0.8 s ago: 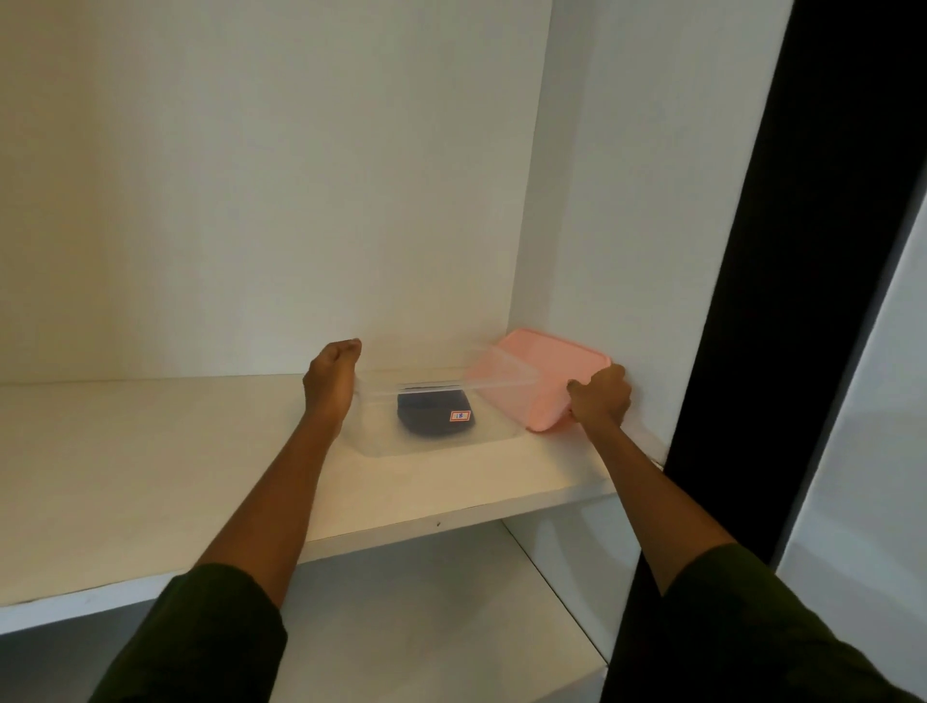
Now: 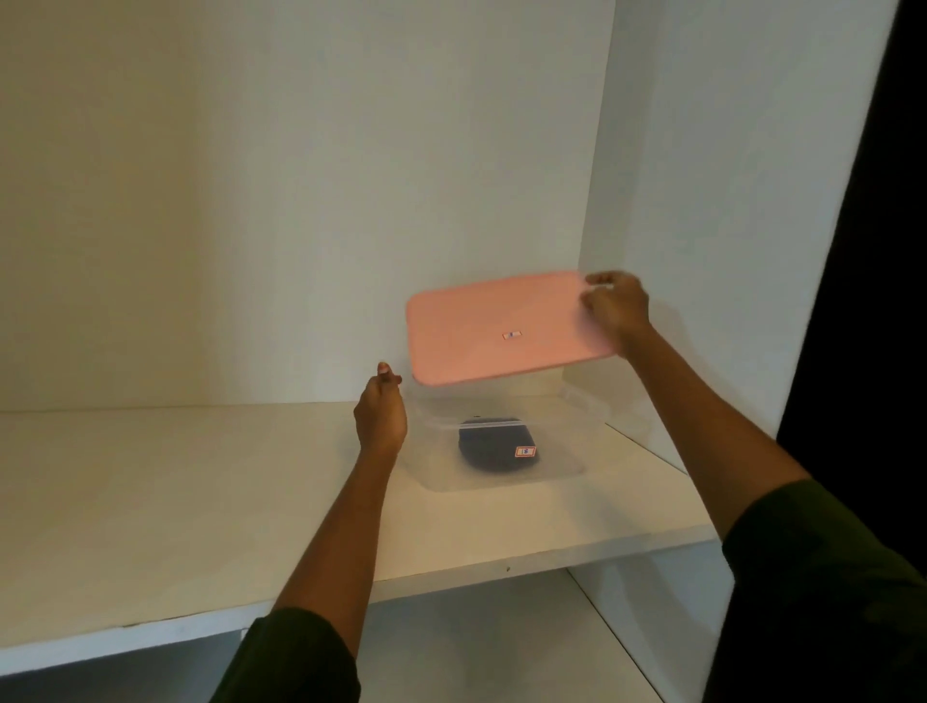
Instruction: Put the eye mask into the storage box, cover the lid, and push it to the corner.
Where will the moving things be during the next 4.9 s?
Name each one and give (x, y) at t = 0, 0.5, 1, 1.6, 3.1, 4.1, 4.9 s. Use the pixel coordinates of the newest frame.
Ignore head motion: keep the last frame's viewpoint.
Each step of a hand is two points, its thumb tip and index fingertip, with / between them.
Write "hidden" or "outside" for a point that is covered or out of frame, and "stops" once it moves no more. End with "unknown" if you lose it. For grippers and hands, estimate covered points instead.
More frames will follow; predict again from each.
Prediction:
pink plastic lid: (511, 328) (513, 390) (510, 396) (506, 398) (499, 398) (513, 399) (573, 372)
clear plastic storage box: (500, 438) (500, 438) (503, 446) (503, 450) (500, 450) (515, 446) (581, 414)
left hand: (376, 364)/(395, 378) (398, 367)/(401, 375) (409, 370)/(413, 380) (425, 368)/(426, 383) (426, 371)/(431, 379) (513, 422)/(430, 398) (559, 381)/(528, 381)
right hand: (591, 293)/(588, 277) (568, 369)/(565, 368) (575, 381)/(571, 381) (540, 368)/(544, 382) (552, 376)/(570, 384) (574, 387)/(574, 388) (619, 379)/(625, 376)

